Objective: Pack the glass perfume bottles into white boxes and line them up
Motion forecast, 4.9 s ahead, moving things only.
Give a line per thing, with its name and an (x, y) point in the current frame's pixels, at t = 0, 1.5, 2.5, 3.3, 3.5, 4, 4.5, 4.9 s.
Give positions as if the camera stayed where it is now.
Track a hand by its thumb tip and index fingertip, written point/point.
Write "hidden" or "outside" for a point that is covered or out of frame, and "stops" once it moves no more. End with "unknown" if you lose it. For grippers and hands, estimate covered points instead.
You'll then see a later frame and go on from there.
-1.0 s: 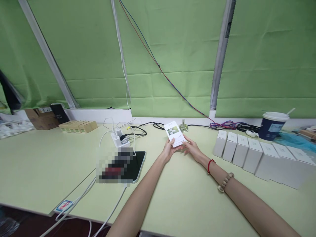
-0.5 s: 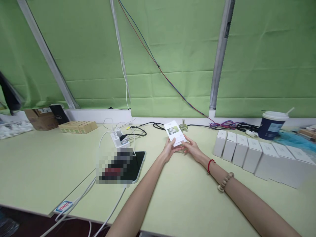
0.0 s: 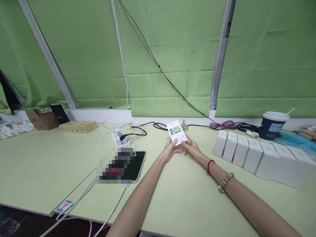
white perfume box: (177, 133) (184, 137) (176, 137) (175, 137) (174, 136) (173, 136) (171, 137) (169, 135)
left hand: (178, 139)/(178, 138) (185, 147)/(183, 139) (178, 137)/(174, 137) (175, 137)/(167, 136) (176, 138)/(167, 135) (180, 141)/(168, 135) (178, 142)/(165, 137) (177, 142)/(163, 137)
right hand: (182, 141)/(184, 133) (180, 142)/(187, 134) (183, 140)/(180, 141) (183, 143)/(180, 138) (182, 146)/(179, 139) (184, 149)/(177, 148) (179, 148)/(179, 143) (178, 141)/(178, 138)

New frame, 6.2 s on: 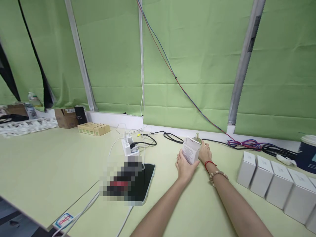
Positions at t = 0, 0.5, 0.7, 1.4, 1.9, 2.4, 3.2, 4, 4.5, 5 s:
glass perfume bottle: (197, 139) (197, 139) (197, 138) (197, 138) (199, 139) (200, 148) (202, 149) (212, 162) (215, 169) (210, 164)
white perfume box: (191, 150) (192, 151) (191, 150) (193, 150) (193, 150) (189, 149) (183, 148) (189, 150) (189, 150) (187, 149)
left hand: (198, 162)/(183, 150) (198, 161)/(183, 149) (198, 161)/(184, 149) (199, 162)/(185, 149) (199, 161)/(185, 148) (197, 157)/(183, 147) (191, 156)/(176, 148) (197, 159)/(183, 148) (198, 158)/(183, 147) (195, 156)/(179, 145)
right hand: (197, 147)/(202, 140) (196, 148)/(196, 143) (196, 148)/(196, 143) (196, 149)/(194, 145) (195, 152)/(196, 146) (197, 156)/(194, 150) (200, 158)/(198, 159) (205, 149)/(204, 149) (204, 154)/(206, 157) (204, 162)/(199, 149)

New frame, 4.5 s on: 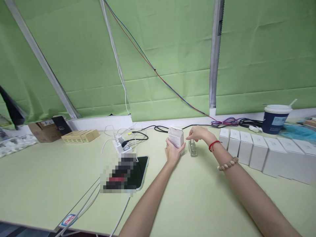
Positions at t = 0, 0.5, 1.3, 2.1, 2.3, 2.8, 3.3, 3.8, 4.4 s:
glass perfume bottle: (193, 148) (191, 145) (180, 139) (182, 131) (182, 132) (182, 135) hidden hidden hidden
white perfume box: (176, 138) (174, 138) (179, 140) (186, 142) stops
right hand: (188, 139)/(191, 140) (189, 145)/(185, 135) (186, 144)/(176, 140) (187, 133)/(182, 128) (187, 136)/(182, 132) (183, 138)/(179, 136) (188, 130)/(184, 129) (188, 130)/(185, 130) (189, 133)/(186, 133)

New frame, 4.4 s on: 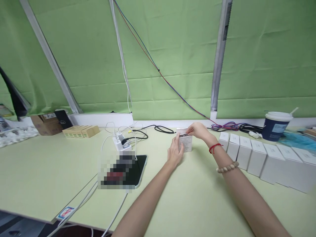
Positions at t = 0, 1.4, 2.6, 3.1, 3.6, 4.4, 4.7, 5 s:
left hand: (182, 144)/(178, 132) (174, 140)/(176, 136) (181, 143)/(180, 136) (184, 147)/(184, 138) (183, 147)/(184, 139) stops
right hand: (189, 135)/(186, 134) (186, 133)/(186, 128) (183, 135)/(188, 138) (185, 132)/(186, 135) (185, 135)/(185, 136) (185, 138)/(183, 138) stops

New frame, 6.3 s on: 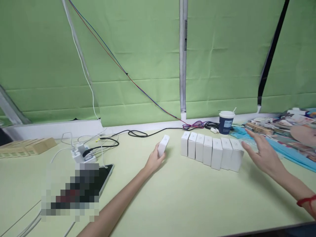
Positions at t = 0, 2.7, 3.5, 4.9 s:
white perfume box: (163, 145) (114, 149) stops
white perfume box: (192, 145) (192, 145) (126, 146) (126, 147)
white perfume box: (199, 147) (199, 147) (199, 147) (133, 144)
white perfume box: (207, 150) (207, 150) (207, 150) (139, 147)
white perfume box: (217, 153) (144, 146) (147, 146) (147, 146)
white perfume box: (226, 154) (155, 142) stops
white perfume box: (236, 155) (162, 141) stops
left hand: (165, 152)/(161, 143) (152, 160)/(153, 162) (128, 156)/(130, 152) (138, 158)/(140, 153)
right hand: (243, 142)/(244, 130) (155, 151)/(160, 145) (159, 154)/(160, 150) (159, 154)/(161, 150)

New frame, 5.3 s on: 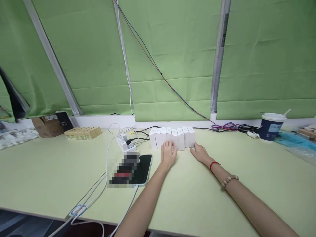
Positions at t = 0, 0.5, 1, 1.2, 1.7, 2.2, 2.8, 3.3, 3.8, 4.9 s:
left hand: (175, 149)/(176, 148) (181, 153)/(183, 149) (185, 156)/(189, 150) (185, 157)/(187, 148) (187, 156)/(185, 148) (187, 156)/(186, 151) (187, 157)/(186, 151) (186, 157)/(186, 152) (186, 157)/(187, 154) (151, 167)/(145, 171)
right hand: (192, 148)/(192, 145) (192, 148)/(192, 145) (191, 148)/(192, 144) (191, 148)/(192, 144) (191, 148)/(194, 139) (190, 143)/(192, 132) (190, 143)/(192, 132) (193, 141)/(194, 133) (192, 143)/(198, 134) (191, 143)/(197, 135)

